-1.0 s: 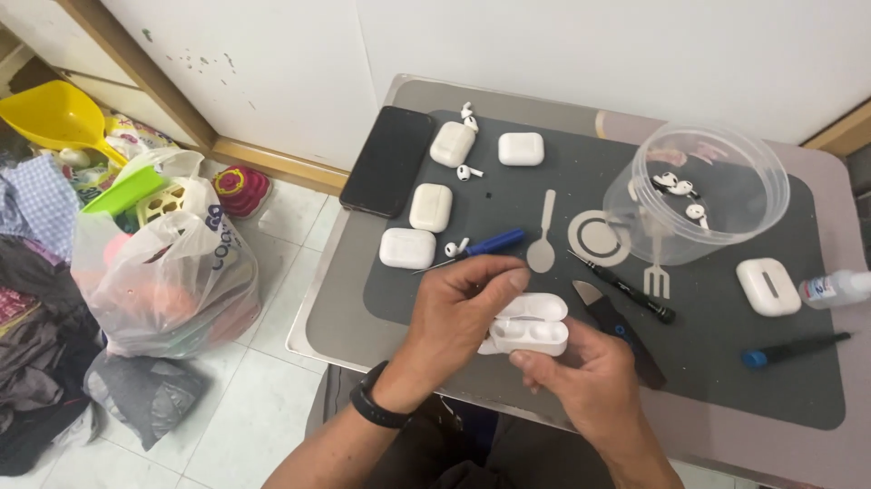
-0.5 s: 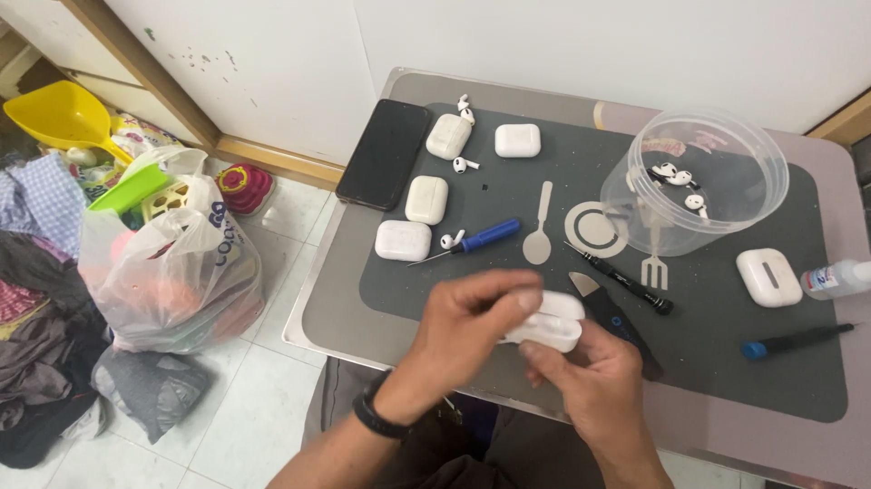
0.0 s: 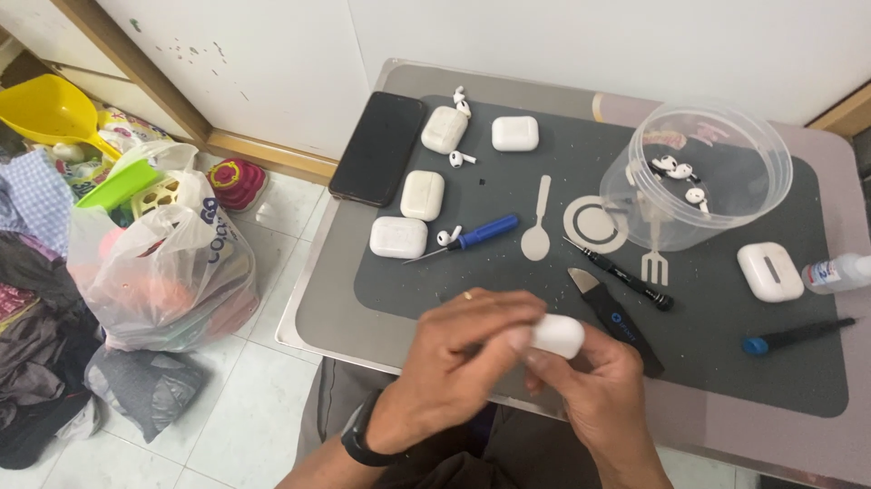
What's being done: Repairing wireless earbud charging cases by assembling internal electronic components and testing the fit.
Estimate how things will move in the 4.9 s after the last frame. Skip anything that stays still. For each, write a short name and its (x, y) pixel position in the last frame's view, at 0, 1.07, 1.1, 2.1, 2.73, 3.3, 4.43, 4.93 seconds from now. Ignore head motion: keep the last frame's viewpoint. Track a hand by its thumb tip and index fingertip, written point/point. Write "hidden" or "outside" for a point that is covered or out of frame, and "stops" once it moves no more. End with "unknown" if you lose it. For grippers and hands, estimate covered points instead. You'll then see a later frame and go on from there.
white earbud charging case: (553, 336) (544, 333) (542, 336) (543, 358) (583, 345) (593, 335) (639, 205) (639, 205)
white earbud charging case: (482, 333) (482, 333) (482, 333) (482, 333) (482, 333) (482, 333) (504, 330) (595, 273)
left hand: (526, 330)/(548, 318) (525, 351)/(529, 300) (522, 353)/(527, 300) (530, 374)/(534, 322) (591, 359)/(596, 311) (609, 350)/(608, 300) (485, 360)/(477, 291) (470, 340)/(462, 284)
right hand: (525, 351)/(527, 343) (521, 364)/(555, 300) (519, 367)/(550, 308) (521, 386)/(552, 328) (595, 347)/(551, 311) (641, 326)/(570, 281) (552, 332)/(551, 286) unknown

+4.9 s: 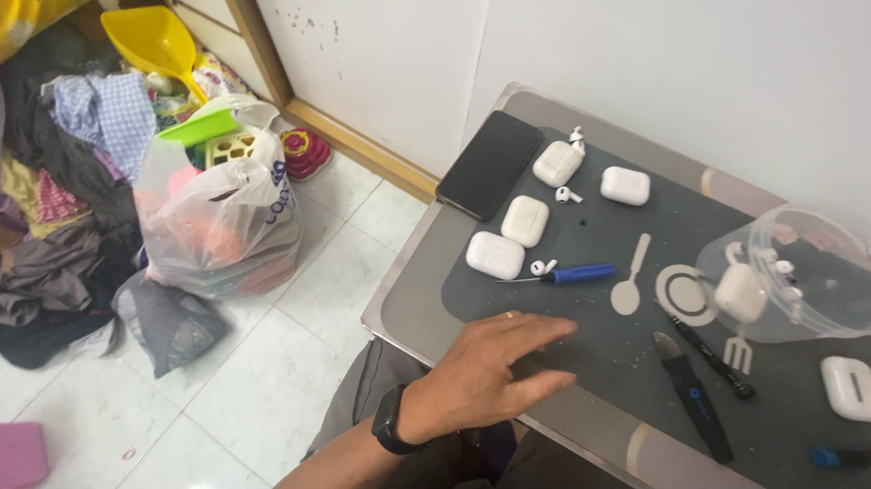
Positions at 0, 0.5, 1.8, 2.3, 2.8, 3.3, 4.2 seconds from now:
white earbud charging case: (681, 346) (785, 315) stops
white earbud charging case: (494, 254) (494, 254) (571, 332) (564, 337) (577, 364) (553, 354) (482, 277)
white earbud case with metal hinge: (848, 387) (848, 387) (848, 387) (848, 387) (848, 387) (848, 387) (695, 398)
left hand: (573, 383)/(575, 326) (490, 313)/(505, 285) (560, 334)/(574, 350) (569, 348)/(560, 310) (556, 389)/(576, 344) (540, 377)/(547, 327) (582, 413)/(588, 358)

